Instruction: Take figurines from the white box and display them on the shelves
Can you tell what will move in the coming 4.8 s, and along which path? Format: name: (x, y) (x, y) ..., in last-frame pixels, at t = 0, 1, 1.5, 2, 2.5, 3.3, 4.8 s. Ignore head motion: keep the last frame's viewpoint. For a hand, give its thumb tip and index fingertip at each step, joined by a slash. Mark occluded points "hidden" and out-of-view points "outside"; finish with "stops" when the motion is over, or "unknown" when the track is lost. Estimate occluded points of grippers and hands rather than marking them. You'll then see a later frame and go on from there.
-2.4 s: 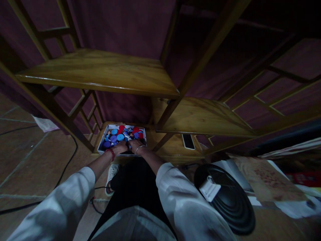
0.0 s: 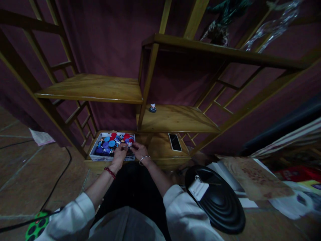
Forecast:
white cat figurine on a dark round base: (129, 145) (156, 147) (171, 137) (177, 122) (174, 113) (170, 109) (169, 110)
left hand: (128, 146)/(128, 145) (154, 149)/(155, 147) (165, 139)/(168, 137) (172, 128)/(175, 123) (166, 122)/(165, 118) (162, 118)/(160, 112) (162, 117)/(161, 113)
right hand: (131, 148)/(130, 146) (155, 150)/(154, 148) (170, 140)/(168, 137) (175, 125)/(174, 123) (172, 115)/(172, 114) (169, 110)/(169, 108) (166, 114)/(167, 110)

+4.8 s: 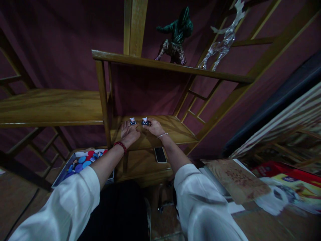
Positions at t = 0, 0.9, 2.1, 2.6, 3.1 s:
left hand: (138, 131)/(138, 125) (137, 130)/(138, 126) (137, 131)/(138, 127) (136, 131)/(138, 126) (134, 143)/(138, 144)
right hand: (143, 126)/(145, 121) (144, 125)/(145, 121) (144, 125)/(145, 121) (148, 125)/(149, 119) (139, 140)/(135, 135)

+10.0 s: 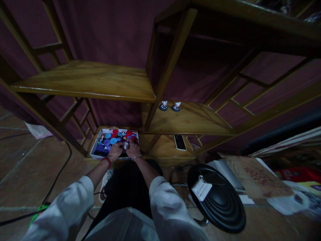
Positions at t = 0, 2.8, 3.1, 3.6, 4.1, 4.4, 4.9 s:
small white figurine with a dark base: hidden hidden (121, 140) (120, 138) (123, 140) (125, 142) (126, 144)
left hand: (122, 148)/(124, 146) (119, 142)/(117, 136) (119, 143)/(121, 137) (118, 138)/(120, 138) (123, 140)/(125, 139) (125, 142)/(127, 141) (111, 139)/(114, 136)

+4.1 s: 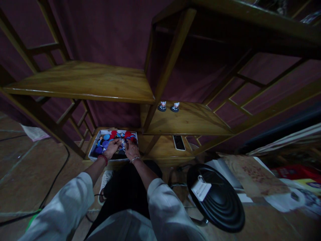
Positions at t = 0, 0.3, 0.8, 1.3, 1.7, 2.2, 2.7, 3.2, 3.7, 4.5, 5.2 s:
small white figurine with a dark base: (122, 141) (124, 143) (125, 146) (125, 147) (125, 147) (126, 145) stops
left hand: (121, 141)/(123, 140) (124, 143)/(126, 142) (110, 140)/(112, 138) (112, 143)/(111, 139) (114, 142)/(111, 138) (115, 140)/(115, 137) (122, 156)/(117, 157) (122, 156)/(122, 156) unknown

